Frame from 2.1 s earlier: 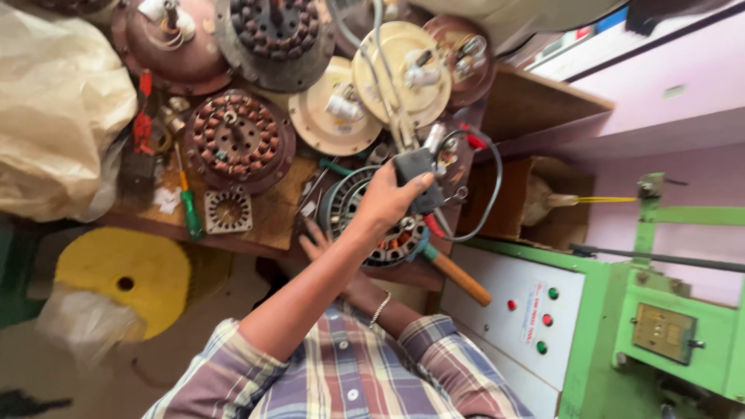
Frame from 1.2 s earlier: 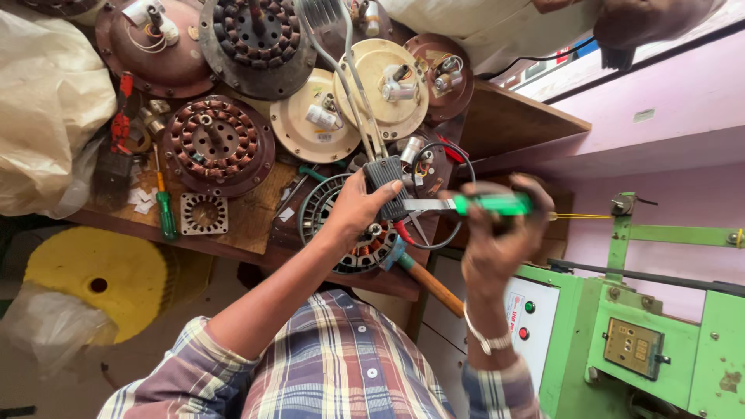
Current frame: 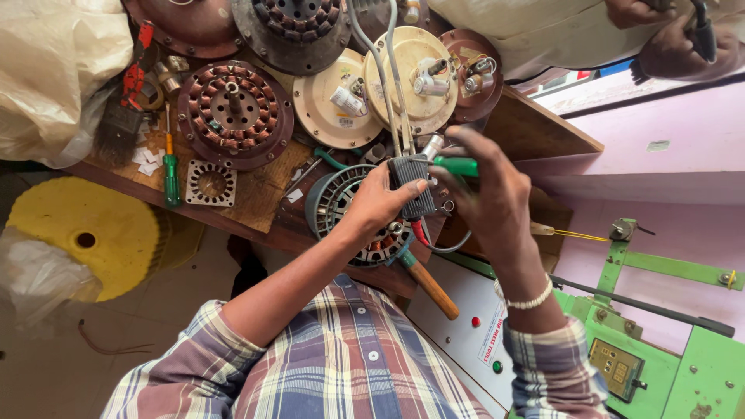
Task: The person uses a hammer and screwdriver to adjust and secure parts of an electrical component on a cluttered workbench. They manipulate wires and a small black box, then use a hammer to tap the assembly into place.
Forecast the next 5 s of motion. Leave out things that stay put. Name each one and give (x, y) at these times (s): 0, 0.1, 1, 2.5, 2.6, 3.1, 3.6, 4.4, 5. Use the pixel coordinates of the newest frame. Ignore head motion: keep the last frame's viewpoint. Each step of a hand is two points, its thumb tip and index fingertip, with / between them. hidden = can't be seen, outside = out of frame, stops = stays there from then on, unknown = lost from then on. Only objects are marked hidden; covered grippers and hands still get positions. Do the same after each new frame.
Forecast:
green-handled screwdriver: (452, 166) (458, 153) (447, 163) (433, 129) (434, 127) (430, 116) (422, 130) (433, 120) (433, 112)
left hand: (424, 183)/(417, 173) (424, 183)/(416, 173) (419, 179)/(410, 162) (414, 177)/(394, 141) (414, 177)/(395, 138) (411, 177)/(402, 154) (407, 169)/(401, 150) (409, 166)/(396, 153) (406, 162)/(389, 135)
right hand: (433, 167)/(456, 132) (441, 153)/(469, 124) (441, 172)/(451, 123) (429, 140)/(413, 104) (430, 140)/(416, 98) (411, 125)/(433, 84) (417, 141)/(402, 105) (409, 132)/(422, 81) (404, 122)/(424, 65)

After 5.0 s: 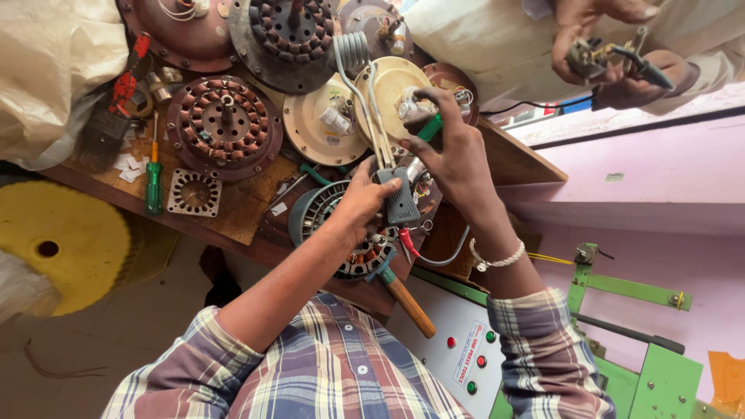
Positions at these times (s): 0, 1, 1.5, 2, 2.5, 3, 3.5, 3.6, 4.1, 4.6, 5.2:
immersion heater rod with black handle and cord: (385, 161) (429, 180) (408, 235) (383, 239) (375, 245) (376, 251) (375, 247) (373, 249) (380, 250) (383, 249) (384, 255)
green-handled screwdriver: (427, 132) (464, 263) (422, 281) (400, 278) (435, 267) (396, 230) (400, 221) (397, 232) (422, 209) (410, 227) (401, 235)
ribbed black plastic handle cover: (397, 197) (431, 231) (405, 262) (382, 261) (378, 276) (380, 278) (378, 274) (377, 278) (382, 280) stops
left hand: (399, 179)/(383, 154) (445, 230)/(448, 181) (412, 269)/(419, 225) (394, 264)/(390, 255) (386, 267)/(387, 264) (390, 270)/(373, 248) (384, 264)/(378, 249) (383, 266)/(378, 251) (386, 272)/(383, 261) (394, 279)/(377, 251) (388, 277)/(387, 260)
right hand: (401, 139)/(421, 91) (460, 263)/(425, 233) (397, 286)/(397, 262) (383, 281)/(379, 263) (410, 257)/(414, 263) (379, 232)/(384, 222) (381, 225)/(388, 221) (379, 234)/(389, 225) (398, 211)/(406, 207) (387, 231)/(395, 225) (387, 234)/(386, 225)

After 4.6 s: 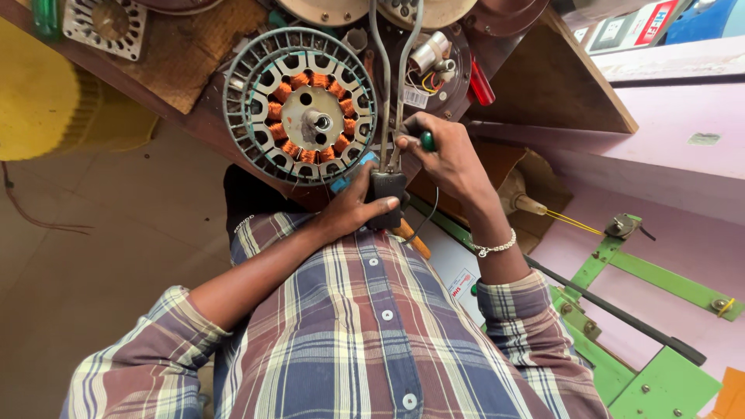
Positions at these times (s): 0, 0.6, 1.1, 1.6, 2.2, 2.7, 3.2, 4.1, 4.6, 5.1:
immersion heater rod with black handle and cord: (389, 165) (388, 172) (388, 182) (391, 183) (390, 186) (387, 194) (388, 195) (388, 192) (384, 193) (387, 198)
green-handled screwdriver: (426, 141) (413, 149) (399, 161) (413, 170) (419, 171) (396, 175) (422, 180) (424, 170) (415, 176) (406, 173)
ribbed black plastic handle cover: (385, 200) (386, 204) (386, 212) (390, 213) (389, 217) (388, 224) (389, 226) hidden hidden hidden
left hand: (394, 202)/(381, 166) (388, 199)/(390, 179) (382, 213)/(395, 170) (386, 212)/(392, 171) (389, 214)/(395, 178) (391, 227)/(395, 173) (388, 230)/(398, 184) (372, 203)/(396, 194) (375, 175)/(392, 197) (379, 179)/(384, 206)
right hand: (396, 141)/(408, 136) (394, 145)/(395, 133) (385, 159)/(391, 155) (392, 162)/(398, 161) (395, 163)/(398, 167) (380, 170)/(390, 169) (397, 175)/(407, 178) (396, 165)/(405, 182) (389, 169)/(395, 172) (379, 171)/(385, 170)

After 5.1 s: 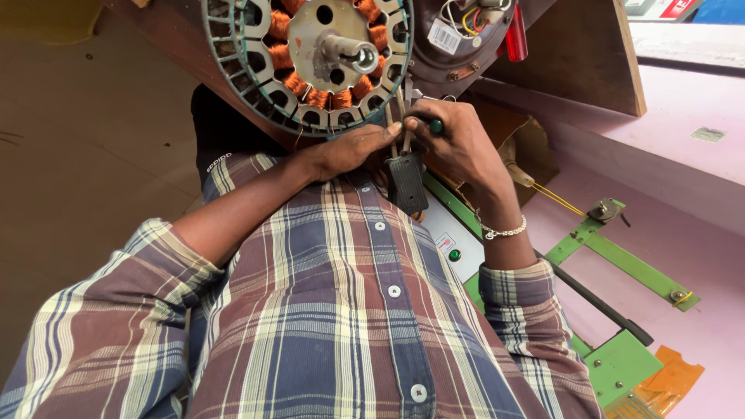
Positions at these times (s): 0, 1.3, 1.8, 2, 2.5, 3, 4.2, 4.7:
immersion heater rod with black handle and cord: (400, 151) (399, 149) (401, 138) (398, 138) (390, 137) (385, 137) (391, 138) (396, 134)
green-handled screwdriver: (434, 127) (463, 176) (433, 177) (433, 176) (423, 175) (421, 171) stops
ribbed black plastic handle cover: hidden hidden (401, 177) (393, 184) (380, 174) (318, 147) hidden hidden
small off-white hook strip: (407, 139) (440, 168) (430, 148) (443, 147) (434, 144) (436, 138) (411, 136) (418, 131)
left hand: (396, 128)/(394, 159) (396, 183)/(409, 156) (415, 145)/(393, 156) (402, 139)/(405, 141) (395, 131)/(394, 142) (303, 135)/(303, 110) (309, 108)/(294, 90) (332, 122)/(331, 100)
right hand: (403, 120)/(409, 120) (463, 148)/(453, 160) (448, 142)/(429, 148) (457, 145)/(444, 151) (445, 143)/(436, 152) (445, 139)/(436, 148) (427, 134)/(406, 132) (435, 131)/(416, 133)

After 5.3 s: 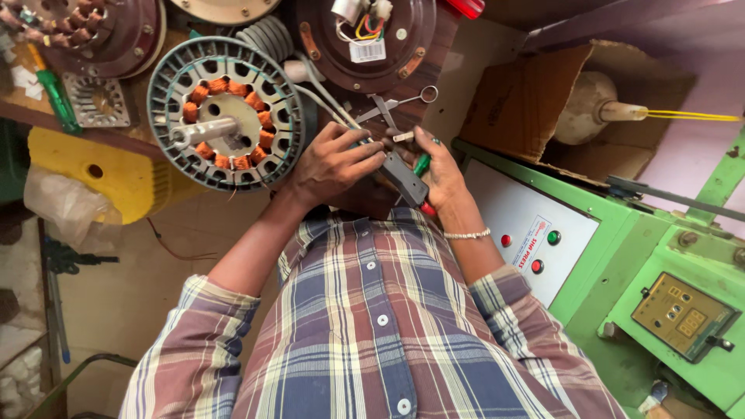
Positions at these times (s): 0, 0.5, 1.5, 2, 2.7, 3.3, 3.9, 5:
immersion heater rod with black handle and cord: (381, 154) (398, 152) (364, 166) (363, 164) (365, 172) (384, 153) (366, 155) (351, 164)
green-handled screwdriver: (420, 166) (402, 196) (425, 122) (464, 139) (432, 159) hidden hidden (396, 195)
ribbed black plastic handle cover: hidden hidden hidden hidden hidden hidden (294, 195) (358, 199)
small off-white hook strip: (403, 136) (408, 123) (418, 97) (456, 86) hidden hidden hidden hidden
left hand: (371, 165)/(382, 153) (399, 157)/(391, 138) (358, 165)/(363, 156) (358, 163)/(362, 153) (348, 162)/(357, 154) (309, 181)/(297, 175) (287, 185)/(275, 182) (343, 172)/(357, 162)
right hand: (421, 130)/(407, 136) (416, 134)/(400, 141) (438, 85)/(439, 97) (479, 89)/(469, 99) (405, 150)/(397, 161) (410, 163)/(389, 170) (403, 173)/(376, 180) (370, 197)/(369, 181)

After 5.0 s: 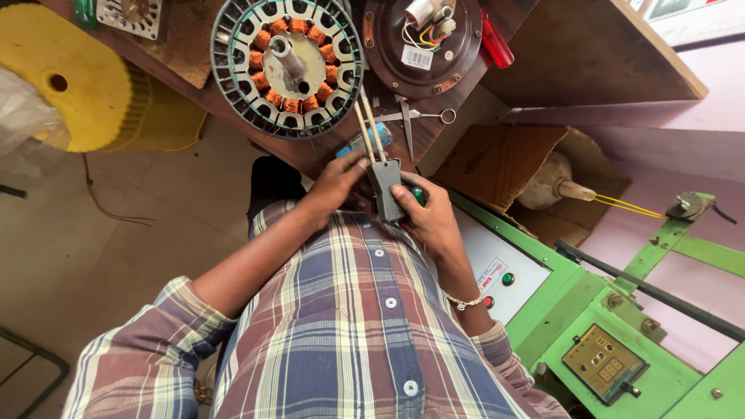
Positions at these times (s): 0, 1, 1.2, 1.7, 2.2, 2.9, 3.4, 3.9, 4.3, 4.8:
immersion heater rod with black handle and cord: (378, 156) (379, 160) (384, 155) (389, 139) (395, 129) (373, 92) (376, 98) (388, 101) (396, 105) (421, 97)
green-handled screwdriver: (417, 194) (436, 225) (438, 242) (418, 235) (432, 237) (387, 276) (428, 380) (342, 412) outside outside
blue-headed hammer with wooden handle: (362, 144) (362, 144) (362, 144) (362, 144) (362, 144) (354, 217) (433, 325) (331, 357) (407, 384) (364, 350)
ribbed black plastic handle cover: (370, 192) (388, 194) (396, 190) (399, 175) (401, 169) (358, 122) (371, 132) (392, 133) (402, 136) (423, 130)
left hand: (367, 162)/(376, 158) (377, 175)/(389, 158) (378, 161)/(395, 147) (380, 135)/(400, 140) (386, 140)/(410, 147) (344, 102)/(373, 109) (368, 104)/(388, 113) (385, 108)/(402, 121) (395, 114)/(413, 124) (416, 106)/(433, 118)
right hand: (395, 189)/(391, 176) (416, 214)/(418, 203) (418, 234)/(420, 222) (406, 225)/(414, 217) (420, 222)/(425, 221) (369, 290)/(361, 283) (426, 365)/(409, 343) (334, 408)/(327, 401) outside (358, 418)/(346, 400)

